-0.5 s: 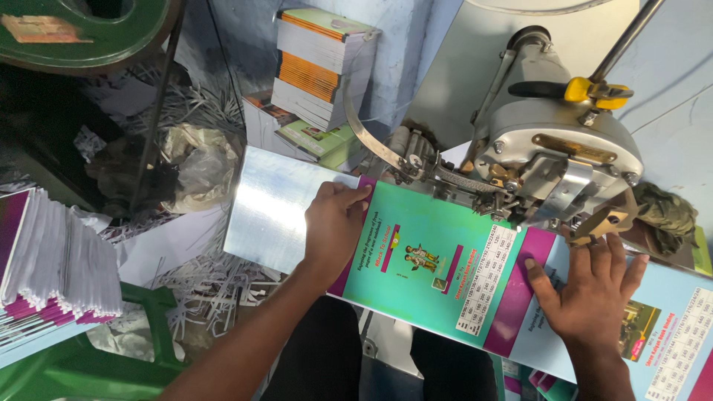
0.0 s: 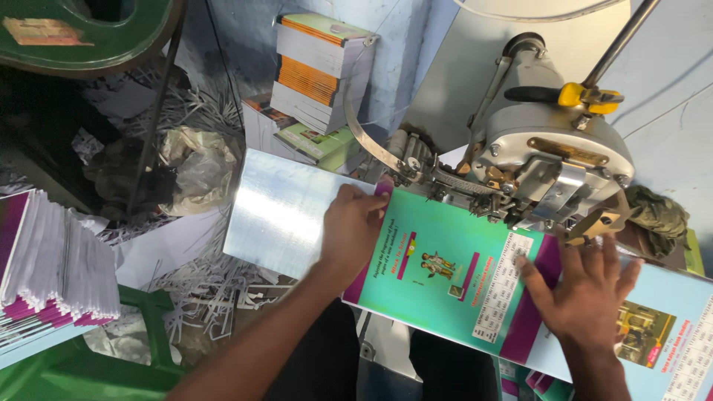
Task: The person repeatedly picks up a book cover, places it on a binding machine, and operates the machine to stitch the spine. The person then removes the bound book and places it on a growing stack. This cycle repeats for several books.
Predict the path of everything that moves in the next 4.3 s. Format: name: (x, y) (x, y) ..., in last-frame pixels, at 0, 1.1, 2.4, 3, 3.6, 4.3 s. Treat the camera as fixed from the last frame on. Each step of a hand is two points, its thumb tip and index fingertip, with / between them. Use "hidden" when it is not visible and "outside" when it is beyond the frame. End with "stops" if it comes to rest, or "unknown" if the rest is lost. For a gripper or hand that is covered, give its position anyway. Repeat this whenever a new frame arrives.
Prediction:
green and blue notebook with purple bands: (534, 297) (571, 313) (620, 317) (630, 322) (681, 348) (695, 371)
left hand: (378, 210)/(387, 199) (420, 223)/(431, 212) (461, 242)/(474, 225) (466, 244)/(479, 228) (504, 275)/(524, 250) (534, 290)/(552, 261)
right hand: (521, 267)/(564, 232) (527, 266)/(570, 243) (520, 267)/(549, 229) (531, 272)/(555, 233) (643, 327)/(625, 274) outside

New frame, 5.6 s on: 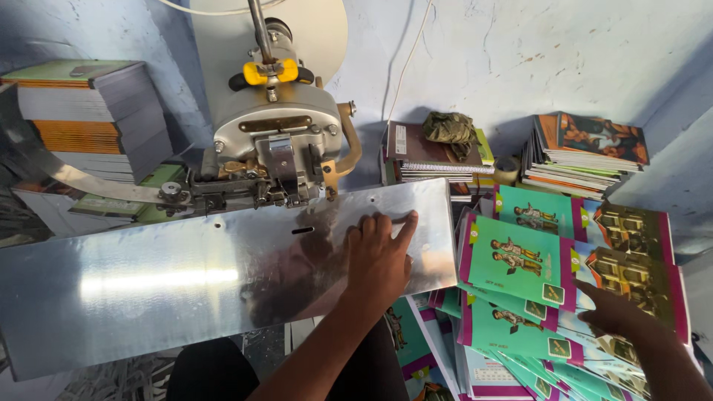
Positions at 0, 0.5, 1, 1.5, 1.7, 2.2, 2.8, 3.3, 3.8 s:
left hand: (406, 258)/(413, 213) (406, 258)/(414, 214) (377, 260)/(374, 237) (262, 258)/(249, 232) (230, 260)/(195, 236) (157, 292)/(124, 265) (54, 343)/(14, 320) outside outside
right hand: (577, 317)/(574, 281) (562, 272)/(568, 234) (442, 227)/(444, 191) (331, 250)/(336, 209) (286, 262)/(288, 220) (190, 268)/(174, 237) (102, 291)/(98, 230) (105, 295)/(102, 234) (105, 295)/(106, 236)

